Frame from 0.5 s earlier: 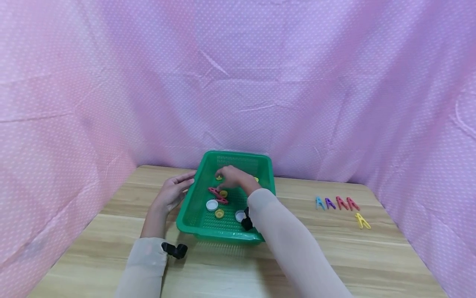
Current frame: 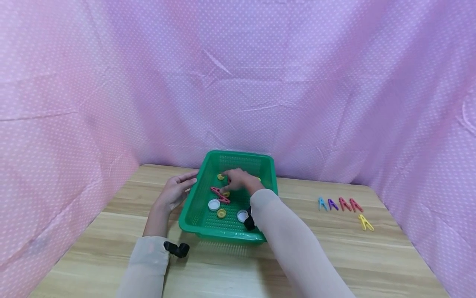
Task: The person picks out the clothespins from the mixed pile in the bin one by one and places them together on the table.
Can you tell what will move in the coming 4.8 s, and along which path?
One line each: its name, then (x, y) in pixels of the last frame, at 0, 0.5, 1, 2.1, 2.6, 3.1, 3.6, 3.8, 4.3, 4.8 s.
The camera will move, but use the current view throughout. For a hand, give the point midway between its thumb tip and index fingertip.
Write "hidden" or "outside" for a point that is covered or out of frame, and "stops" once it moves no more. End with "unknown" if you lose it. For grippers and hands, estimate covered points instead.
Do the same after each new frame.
red clothespin: hidden hidden (226, 184) (233, 192) (233, 194) (234, 195) (234, 195) (234, 194) (231, 191) (230, 182)
yellow bottle cap: (226, 194) hidden hidden (235, 200) stops
right hand: (218, 184) (220, 185) (219, 192) (229, 195) (232, 193) (232, 191) (233, 195) (233, 196) (232, 194) (229, 186)

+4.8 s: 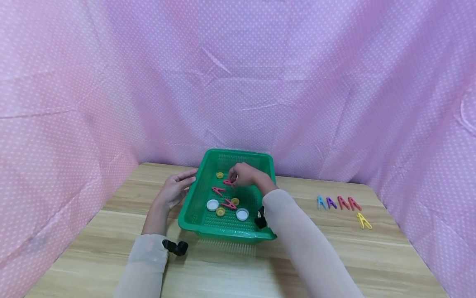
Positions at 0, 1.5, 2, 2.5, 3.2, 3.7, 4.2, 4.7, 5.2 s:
red clothespin: (229, 181) (249, 154) (271, 156) (295, 168) (314, 183) (330, 191) (347, 197) (349, 205) (348, 210)
right hand: (228, 185) (246, 156) (269, 159) (293, 171) (315, 188) (329, 194) (346, 202) (351, 209) (351, 218)

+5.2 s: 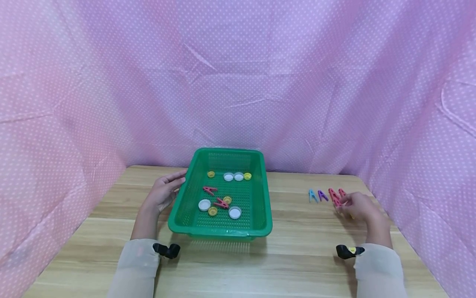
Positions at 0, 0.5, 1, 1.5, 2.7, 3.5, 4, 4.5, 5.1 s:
red clothespin: (338, 202) (339, 206) (339, 207) (339, 208) (342, 211) stops
right hand: (341, 210) (340, 212) (340, 212) (341, 213) (322, 190) (266, 182) (240, 188) (227, 194) (221, 204)

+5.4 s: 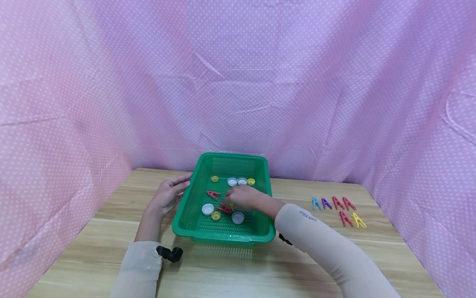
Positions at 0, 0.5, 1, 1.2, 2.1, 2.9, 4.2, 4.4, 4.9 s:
red clothespin: (225, 209) (226, 210) (230, 210) (230, 211) (228, 208) (227, 199) (268, 171) (281, 171) (308, 183)
right hand: (225, 209) (222, 210) (229, 214) (229, 214) (226, 213) (227, 204) (266, 178) (279, 177) (307, 188)

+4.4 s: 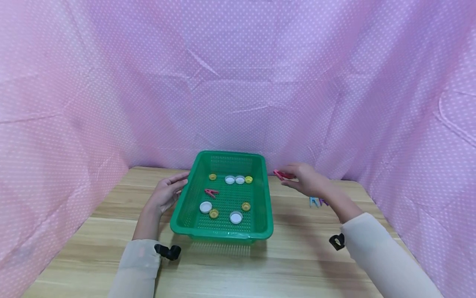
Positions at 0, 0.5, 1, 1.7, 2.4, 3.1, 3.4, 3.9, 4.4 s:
red clothespin: (281, 175) (310, 187) (331, 209) (336, 221) stops
left hand: (185, 178) (184, 180) (183, 188) stops
right hand: (279, 181) (308, 191) (327, 212) (332, 228) (331, 227) (332, 218) (330, 204) (309, 186) (285, 174)

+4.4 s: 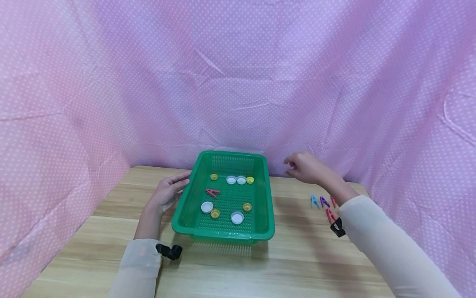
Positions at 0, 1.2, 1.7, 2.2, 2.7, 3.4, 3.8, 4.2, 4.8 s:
right hand: (285, 169) (239, 157) (221, 162) (212, 168) (206, 175) (207, 188) (207, 194) (208, 196) (207, 190)

